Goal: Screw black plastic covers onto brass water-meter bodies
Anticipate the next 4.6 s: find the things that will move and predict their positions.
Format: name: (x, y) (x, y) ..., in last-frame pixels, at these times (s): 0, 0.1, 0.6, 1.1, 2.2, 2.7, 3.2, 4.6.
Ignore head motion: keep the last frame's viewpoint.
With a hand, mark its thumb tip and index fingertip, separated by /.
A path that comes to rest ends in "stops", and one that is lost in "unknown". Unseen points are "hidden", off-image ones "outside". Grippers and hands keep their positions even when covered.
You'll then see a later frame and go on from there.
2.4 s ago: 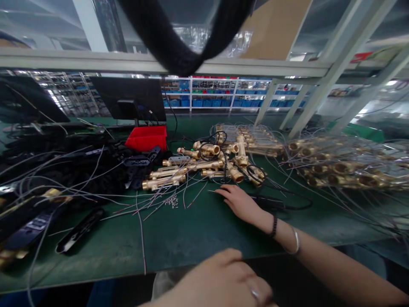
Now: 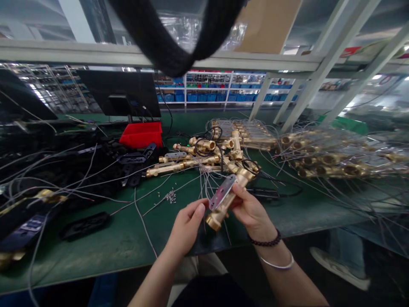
brass water-meter body with grey wires: (227, 198) (227, 219) (231, 246) (251, 268) (195, 229) stops
black plastic cover: (86, 226) (86, 226) (86, 226) (86, 226) (86, 226) (88, 229) (149, 222) (150, 258)
left hand: (204, 207)/(210, 202) (210, 210)/(213, 204) (218, 204)/(223, 200) (229, 269)/(238, 223) (187, 236)/(184, 232) (95, 229)/(96, 214) (141, 228)/(156, 216) (147, 247)/(158, 227)
right hand: (231, 186)/(229, 186) (226, 198)/(222, 199) (223, 223)/(216, 226) (236, 240)/(226, 260) (219, 161)/(224, 172) unknown

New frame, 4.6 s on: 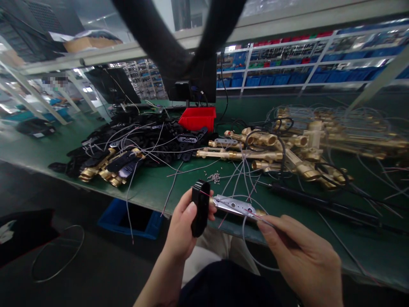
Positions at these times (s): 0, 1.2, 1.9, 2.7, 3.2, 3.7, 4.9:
black plastic cover: (200, 208) (221, 214) (232, 210) (255, 188) (274, 179) (249, 194) (234, 193)
left hand: (197, 201)/(206, 192) (225, 223)/(225, 199) (237, 219)/(239, 199) (249, 194)/(252, 183) (241, 196)/(247, 200) (242, 202)/(245, 201) (219, 195)/(225, 184)
right hand: (258, 224)/(253, 221) (248, 214)/(246, 214) (262, 207)/(251, 194) (351, 181)/(327, 166) (276, 194)/(263, 189) (251, 213)/(252, 193) (244, 203)/(240, 200)

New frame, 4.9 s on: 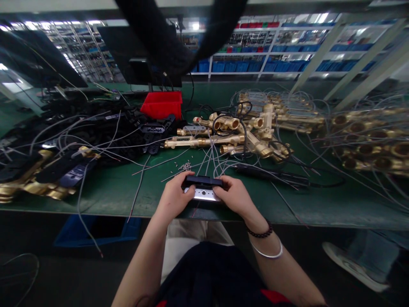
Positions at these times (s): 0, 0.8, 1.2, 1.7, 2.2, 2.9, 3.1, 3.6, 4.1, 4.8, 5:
black plastic cover: (204, 182) (205, 188) (202, 192) (204, 194) (202, 193) (208, 193) (207, 191) (203, 181) (200, 186) (204, 194) (205, 194)
left hand: (191, 186)/(195, 174) (187, 190)/(197, 182) (185, 195)/(199, 186) (190, 190)/(197, 186) (189, 191)/(196, 182) (204, 200)/(203, 185) (205, 199)/(202, 184) (198, 190)/(199, 173) (189, 187)/(195, 176) (203, 200)/(202, 184) (203, 201)/(202, 185)
right hand: (214, 189)/(211, 187) (217, 190)/(215, 186) (215, 205)/(210, 196) (217, 205)/(211, 201) (216, 197)/(208, 196) (193, 155)/(191, 155) (193, 158)/(192, 161) (207, 182)/(199, 178) (216, 190)/(211, 187) (220, 198)/(217, 200) (208, 165)/(205, 167)

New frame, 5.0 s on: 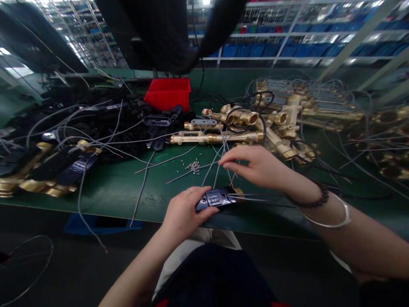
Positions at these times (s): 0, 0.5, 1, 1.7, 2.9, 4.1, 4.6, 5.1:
black electric screwdriver: (313, 185) (313, 185) (313, 185) hidden (287, 185) (368, 144) (319, 136) (294, 126)
left hand: (212, 206)/(211, 187) (213, 206)/(212, 188) (214, 207)/(212, 188) (214, 207)/(211, 188) (205, 198)/(201, 186) (207, 202)/(207, 189) (209, 204)/(210, 191) (212, 205)/(209, 190)
right hand: (220, 167)/(215, 169) (203, 155)/(201, 156) (223, 194)/(222, 193) (204, 178)/(203, 179) (288, 190)/(274, 178) (325, 141)/(351, 119) (237, 163)/(252, 146) (236, 162)/(236, 128)

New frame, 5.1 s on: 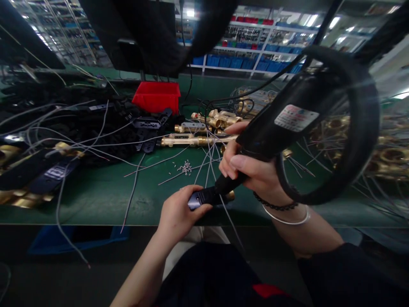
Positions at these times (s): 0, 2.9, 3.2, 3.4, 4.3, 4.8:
brass water-meter body with grey wires: (207, 201) hidden outside stops
black plastic cover: (203, 198) hidden outside stops
black electric screwdriver: (278, 128) (310, 179) (308, 178) (317, 185) stops
brass water-meter body with grey wires: (182, 141) (182, 141) (182, 141) (197, 140) (204, 186) (214, 206)
right hand: (231, 160)/(230, 130) (317, 167)/(309, 167) (296, 176)/(308, 168) (273, 187)/(279, 175) (204, 197)/(200, 177) (208, 215)/(209, 197)

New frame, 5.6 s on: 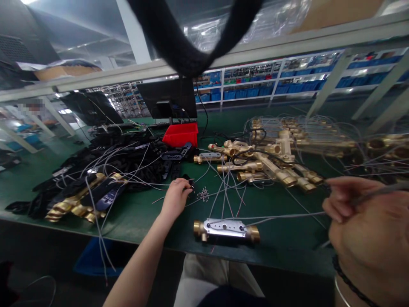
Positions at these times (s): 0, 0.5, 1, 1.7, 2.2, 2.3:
black plastic cover: (186, 180) (225, 220) (216, 231) (194, 234) (197, 233) (198, 233)
left hand: (189, 191)/(191, 192) (207, 202)/(214, 207) (205, 212)/(218, 203) (184, 220)/(204, 213) (192, 226)/(203, 209) (193, 225)/(205, 210)
right hand: (387, 184)/(330, 183) (242, 231)/(235, 241) (252, 248)/(236, 241) (270, 243)/(259, 233) (244, 245)/(233, 233) (245, 241)/(236, 229)

